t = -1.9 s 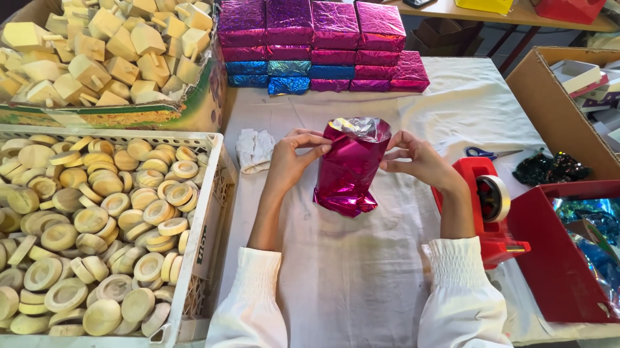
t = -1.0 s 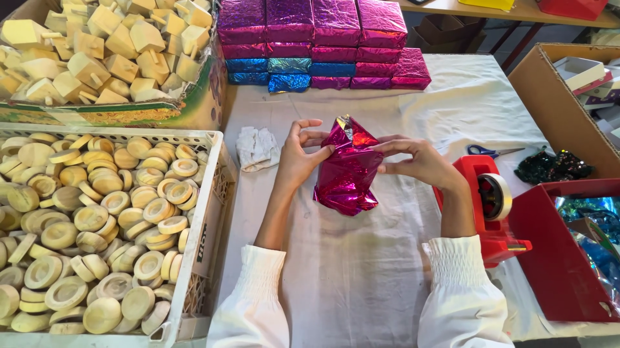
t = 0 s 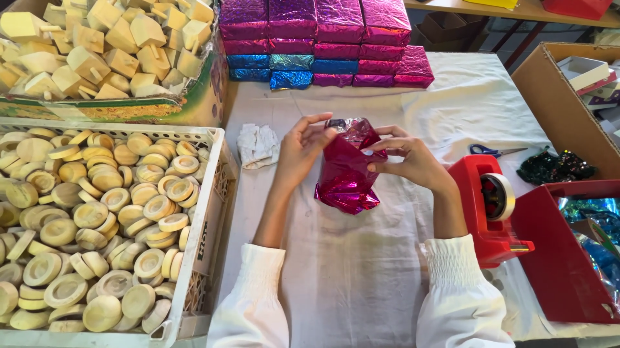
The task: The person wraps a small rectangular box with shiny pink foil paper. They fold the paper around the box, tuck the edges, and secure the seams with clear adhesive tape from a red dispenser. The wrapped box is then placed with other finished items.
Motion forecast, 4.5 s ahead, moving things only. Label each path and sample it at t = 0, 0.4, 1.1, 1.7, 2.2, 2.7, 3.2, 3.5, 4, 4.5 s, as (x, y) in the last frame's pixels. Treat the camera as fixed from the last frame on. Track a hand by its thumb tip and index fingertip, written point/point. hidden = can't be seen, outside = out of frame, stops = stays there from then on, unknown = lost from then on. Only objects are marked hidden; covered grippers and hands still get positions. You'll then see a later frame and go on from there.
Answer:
left hand: (333, 134)/(330, 117) (320, 142)/(318, 131) (342, 148)/(333, 128) (359, 170)/(353, 129) (337, 162)/(325, 129) (321, 141)/(312, 127) (327, 141)/(316, 128) (331, 141)/(324, 128) (327, 137)/(330, 136) (324, 135)/(328, 135)
right hand: (371, 169)/(364, 150) (396, 139)/(384, 130) (384, 132)/(385, 124) (373, 139)/(379, 134) (414, 130)/(410, 123) (393, 148)/(389, 135) (390, 148)/(387, 137) (385, 147)/(382, 138) (411, 128)/(404, 123) (416, 125)/(411, 112)

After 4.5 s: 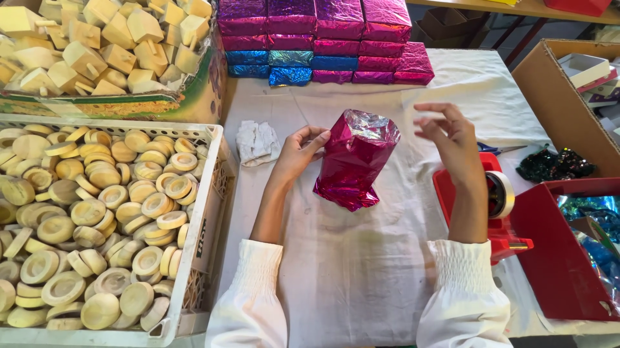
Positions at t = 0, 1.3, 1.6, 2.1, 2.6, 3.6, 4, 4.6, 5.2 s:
left hand: (325, 133)/(329, 134) (336, 144)/(334, 136) (337, 143)/(327, 137) (337, 142)/(323, 127) (337, 140)/(319, 130) (351, 146)/(340, 150) (350, 141)/(342, 147) (350, 138)/(343, 145) (350, 139)/(342, 140)
right hand: (419, 124)/(414, 110) (381, 150)/(386, 142) (380, 149)/(379, 142) (372, 180)/(374, 148) (366, 170)/(375, 146) (376, 148)/(378, 141) stops

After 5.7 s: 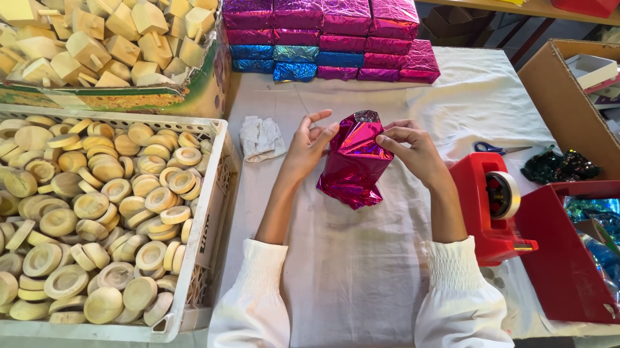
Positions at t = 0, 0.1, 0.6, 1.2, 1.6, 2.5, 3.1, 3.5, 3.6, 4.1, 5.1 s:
left hand: (339, 129)/(329, 114) (338, 134)/(329, 114) (347, 136)/(345, 122) (358, 134)/(338, 125) (351, 127)/(338, 132) (358, 139)/(351, 138) (362, 141)/(355, 136) (360, 141)/(344, 116) (361, 141)/(334, 105) (357, 144)/(332, 107) (353, 149)/(354, 134)
right hand: (380, 141)/(377, 138) (380, 141)/(377, 139) (380, 141)/(377, 139) (379, 142)/(376, 139) (372, 149)/(373, 145) (376, 143)/(375, 143) (374, 145)/(376, 141) (376, 145)/(377, 141) (376, 144)/(376, 142) (375, 147)/(390, 120) (380, 155)/(373, 133)

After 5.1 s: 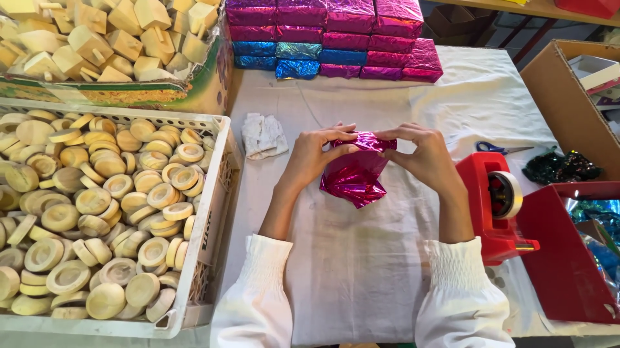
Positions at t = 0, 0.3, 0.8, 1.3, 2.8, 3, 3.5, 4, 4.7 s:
box wrapped in pink foil: (356, 167) (355, 166) (357, 166) (359, 165) (359, 163) (358, 160) (359, 142) (357, 143) (356, 147)
left hand: (355, 148)/(356, 133) (359, 151)/(360, 134) (358, 148)/(358, 139) (371, 136)/(343, 117) (366, 151)/(340, 118) (364, 147)/(332, 117) (341, 119)/(305, 102) (346, 123)/(307, 105) (363, 141)/(326, 121)
right hand: (383, 155)/(375, 133) (383, 151)/(376, 138) (381, 147)/(377, 138) (382, 149)/(379, 144) (377, 150)/(381, 118) (393, 132)/(408, 99) (374, 157)/(389, 98) (372, 163)/(386, 103) (531, 174)/(538, 172)

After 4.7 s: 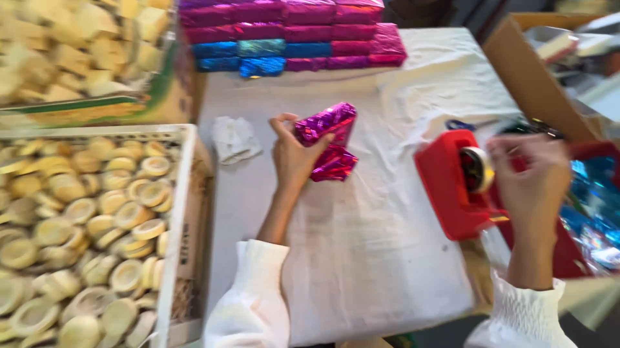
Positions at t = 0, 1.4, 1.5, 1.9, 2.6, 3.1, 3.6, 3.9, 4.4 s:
strip of clear tape: hidden (496, 201) (497, 202) (497, 223) (493, 237) (338, 137) stops
right hand: (496, 149)/(502, 146) (502, 212)/(516, 199) (503, 213)/(525, 207) (505, 223)/(528, 229) (495, 241)/(518, 247) (340, 139)/(356, 133) (340, 140)/(356, 140) (342, 138)/(357, 142) (342, 136)/(358, 136)

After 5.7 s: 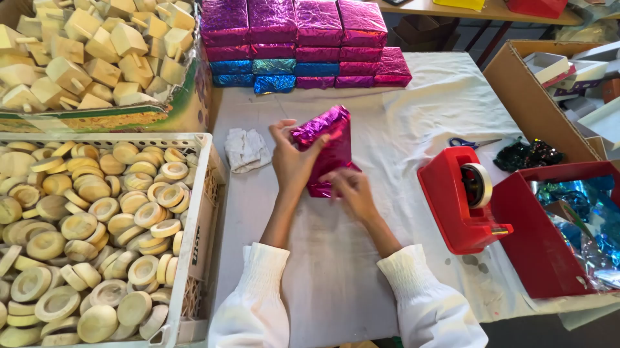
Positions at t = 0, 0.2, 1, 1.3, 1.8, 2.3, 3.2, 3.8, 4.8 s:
box wrapped in pink foil: (328, 149) (329, 120) (349, 152) (346, 157) (344, 169) (341, 161) (339, 161) (349, 163) (336, 148)
left hand: (329, 138)/(292, 123) (291, 118)/(267, 118) (334, 180)/(315, 140) (336, 159)/(327, 131) (354, 148)/(357, 127) (340, 137)/(343, 126) (330, 136)/(320, 123) (351, 157)/(347, 152) (305, 149)/(306, 128)
right hand: (331, 175)/(322, 180) (319, 183)/(311, 164) (365, 165)/(381, 138) (367, 165)/(374, 136) (352, 174)/(357, 142) (353, 172)/(358, 147) (369, 159)/(364, 139) (368, 157)/(362, 142) (370, 147)/(358, 131)

